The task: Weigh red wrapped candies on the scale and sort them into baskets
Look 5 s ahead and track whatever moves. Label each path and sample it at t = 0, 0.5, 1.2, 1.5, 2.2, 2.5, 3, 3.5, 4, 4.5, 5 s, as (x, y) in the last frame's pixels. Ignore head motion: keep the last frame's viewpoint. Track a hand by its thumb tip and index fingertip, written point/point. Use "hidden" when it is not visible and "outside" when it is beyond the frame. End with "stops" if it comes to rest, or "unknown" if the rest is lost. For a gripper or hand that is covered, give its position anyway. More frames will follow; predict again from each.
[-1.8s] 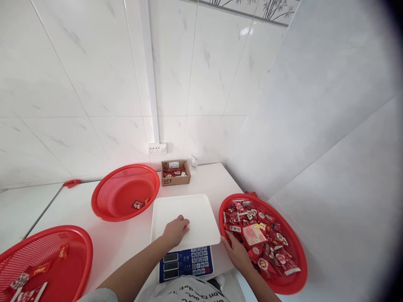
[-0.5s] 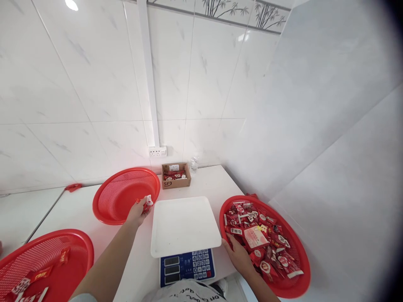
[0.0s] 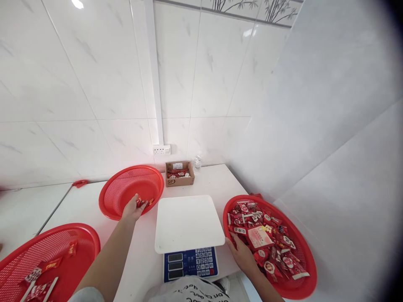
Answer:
flat pink and yellow packet: (260, 237) (260, 237) (260, 237) (260, 237) (260, 237) (260, 237) (260, 237) (260, 237) (260, 237) (258, 240) (253, 243)
left hand: (138, 194)/(137, 196) (137, 196)/(136, 196) (172, 221)/(170, 220) (194, 237)/(192, 235) (223, 234)/(218, 233) (225, 235)/(219, 235) (225, 229)/(219, 231) (225, 229)/(219, 229) (224, 231)/(218, 231) (217, 236)/(212, 237) (204, 237)/(199, 238)
right hand: (228, 238)/(229, 232) (228, 238)/(228, 232) (228, 237)/(229, 231) (235, 241)/(233, 237) (250, 256)/(242, 248) (240, 249)/(236, 230) (241, 246)/(231, 226) (244, 248)/(237, 236) (236, 245)/(231, 234) (233, 234)/(229, 229) (232, 238)/(231, 233)

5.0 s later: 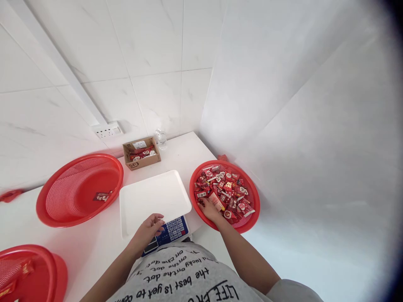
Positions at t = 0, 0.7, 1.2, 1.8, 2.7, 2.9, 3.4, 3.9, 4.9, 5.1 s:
dark red candy with white print: hidden hidden hidden (154, 213) (139, 207) stops
small red wrapped candy: hidden hidden hidden (169, 219) (161, 218) (160, 217) (161, 204) (158, 205) stops
left hand: (165, 219)/(164, 218) (158, 221)/(159, 220) (160, 222)/(161, 220) (160, 214)/(162, 218) (160, 221)/(162, 226) (159, 220)/(161, 224) (163, 220)/(167, 209) (159, 220)/(161, 209) (154, 223)/(156, 214) (152, 222)/(155, 214)

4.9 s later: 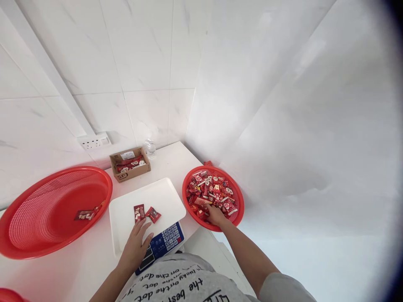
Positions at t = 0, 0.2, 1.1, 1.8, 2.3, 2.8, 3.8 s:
small red wrapped candy: (153, 215) (153, 215) (153, 215) hidden hidden hidden (151, 229)
red candy packet with round emblem: hidden (211, 208) (172, 202) (161, 202) (156, 208) (154, 209) (154, 210)
left hand: (150, 233)/(151, 224) (149, 232)/(151, 224) (152, 235)/(154, 227) (164, 223)/(166, 208) (159, 228)/(160, 217) (156, 233)/(157, 223) (150, 234)/(153, 226)

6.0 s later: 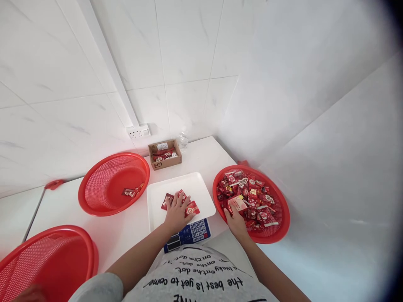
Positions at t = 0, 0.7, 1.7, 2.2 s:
dark red candy with white print: (167, 201) (169, 196) (179, 195) (185, 195)
red candy packet with round emblem: (191, 210) (188, 212) (177, 211) (172, 210)
red polka-dot candy packet: (181, 195) (184, 195) (186, 204) (184, 207)
left hand: (193, 214)/(190, 198) (190, 201)/(183, 190) (186, 208)/(188, 195) (132, 208)/(125, 202)

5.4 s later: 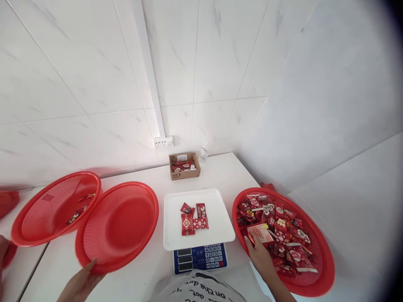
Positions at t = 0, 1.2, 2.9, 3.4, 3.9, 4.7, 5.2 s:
flat pink and yellow packet: (260, 233) (260, 233) (260, 233) (259, 230) (254, 229) (246, 228) (266, 223)
red polka-dot candy packet: (200, 223) (204, 219) (159, 195) stops

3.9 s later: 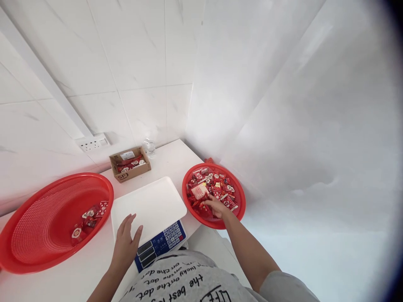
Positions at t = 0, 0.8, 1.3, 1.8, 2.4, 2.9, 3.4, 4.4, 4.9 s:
flat pink and yellow packet: (201, 200) (196, 201) (208, 191) (221, 182) stops
handful of red and orange candies: hidden hidden hidden hidden hidden hidden (206, 210) (145, 204) (147, 203)
left hand: (140, 226)/(137, 215) (142, 226)/(140, 215) (143, 226)/(141, 216) (145, 226)/(144, 216) (145, 227)/(144, 217) (144, 226)/(143, 216) (144, 227)/(143, 217) (141, 235)/(140, 221) (146, 210)/(143, 198)

